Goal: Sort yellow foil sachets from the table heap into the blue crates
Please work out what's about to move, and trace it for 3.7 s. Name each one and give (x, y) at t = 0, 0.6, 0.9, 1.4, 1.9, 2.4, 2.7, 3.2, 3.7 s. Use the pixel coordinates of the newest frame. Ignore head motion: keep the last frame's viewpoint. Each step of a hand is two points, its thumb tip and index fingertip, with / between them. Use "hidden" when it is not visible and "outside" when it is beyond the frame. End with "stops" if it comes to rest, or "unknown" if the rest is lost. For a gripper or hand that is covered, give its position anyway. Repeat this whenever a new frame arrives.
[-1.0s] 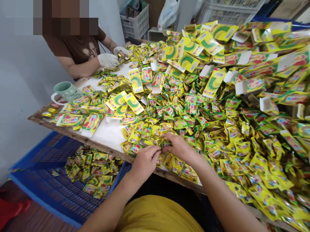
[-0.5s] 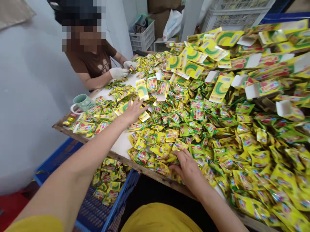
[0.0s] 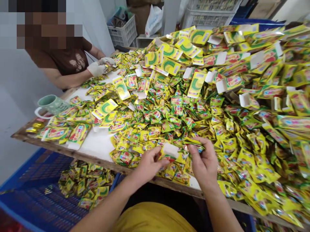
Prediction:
small yellow carton with white flap: (169, 153) (168, 157) (167, 156) (171, 157) (170, 158) (167, 157) (167, 158) (165, 160) (165, 165)
small bunch of yellow foil sachets: (194, 142) (177, 154) hidden hidden hidden hidden hidden hidden hidden
left hand: (168, 159)/(167, 153) (172, 164)/(169, 163) (170, 161)/(170, 163) (167, 160)/(170, 161) (168, 162)/(173, 163) (168, 163)/(174, 157) (174, 169)/(175, 157) (171, 170)/(170, 160) (161, 166)/(169, 162)
right hand: (186, 146)/(186, 142) (178, 157)/(172, 151) (176, 161)/(171, 157) (176, 159)/(177, 152) (175, 157)/(174, 154) (173, 161)/(168, 160) (174, 160)/(170, 157) (171, 164)/(168, 162) (172, 166)/(173, 160)

